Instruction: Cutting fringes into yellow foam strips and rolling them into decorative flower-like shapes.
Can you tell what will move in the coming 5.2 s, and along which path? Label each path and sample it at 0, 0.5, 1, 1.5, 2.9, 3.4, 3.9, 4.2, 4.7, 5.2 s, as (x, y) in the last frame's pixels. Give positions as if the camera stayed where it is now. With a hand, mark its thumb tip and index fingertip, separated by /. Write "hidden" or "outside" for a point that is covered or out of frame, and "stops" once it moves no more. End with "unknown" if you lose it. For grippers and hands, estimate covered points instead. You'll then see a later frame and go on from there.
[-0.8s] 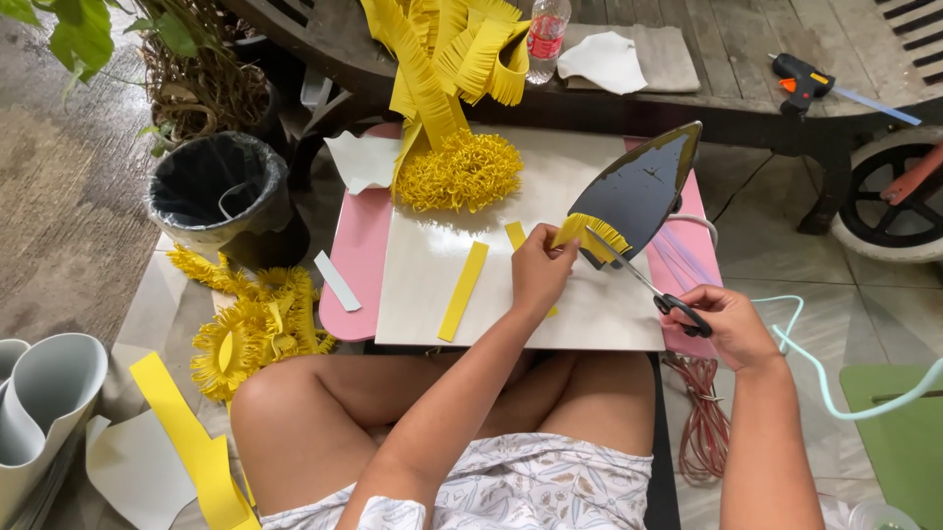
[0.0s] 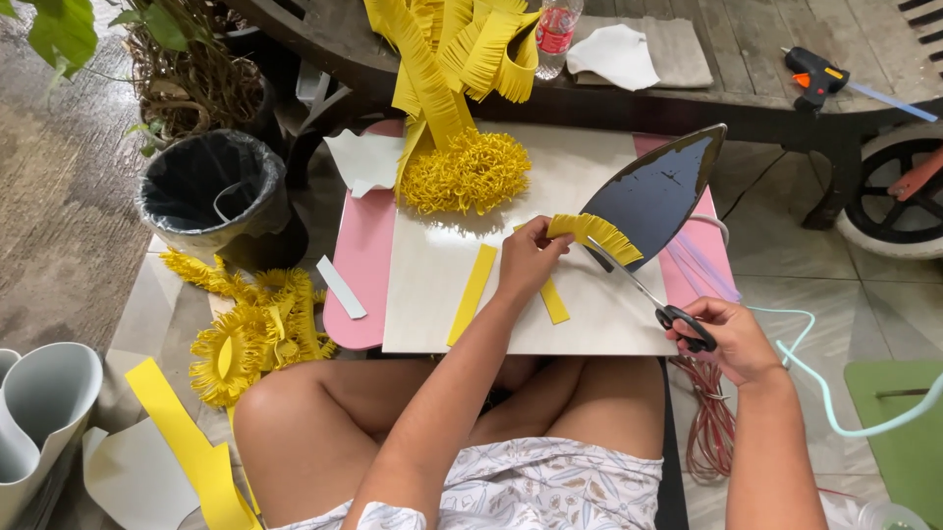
black-handled scissors: (656, 302) (659, 292) (666, 288) stops
right hand: (677, 323)/(681, 323) (683, 314)/(696, 315) (687, 311)/(693, 298) (686, 309)/(688, 298) (679, 313)/(681, 306) (688, 307)/(691, 302) stops

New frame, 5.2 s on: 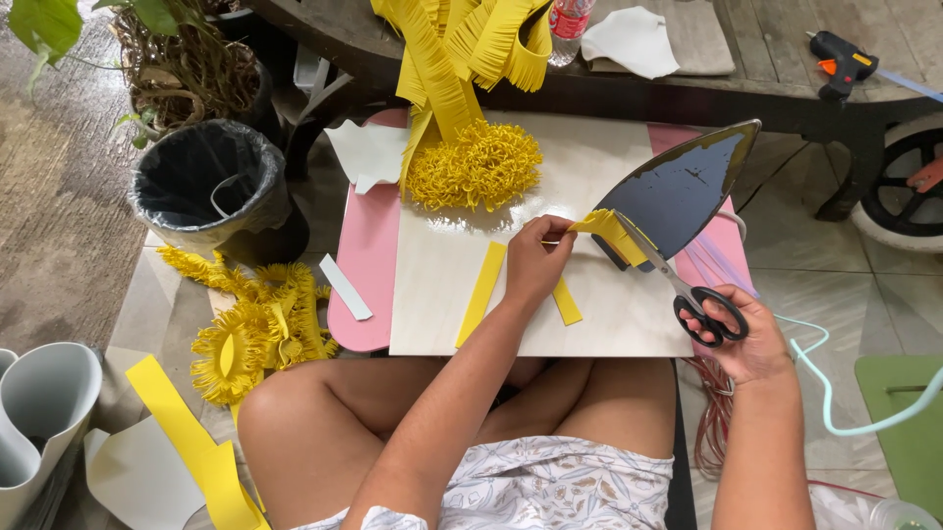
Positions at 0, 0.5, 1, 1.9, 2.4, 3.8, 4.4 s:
right hand: (706, 308)/(713, 301) (704, 311)/(714, 309) (703, 314)/(714, 314) (711, 312)/(722, 313) (705, 318)/(715, 318) stops

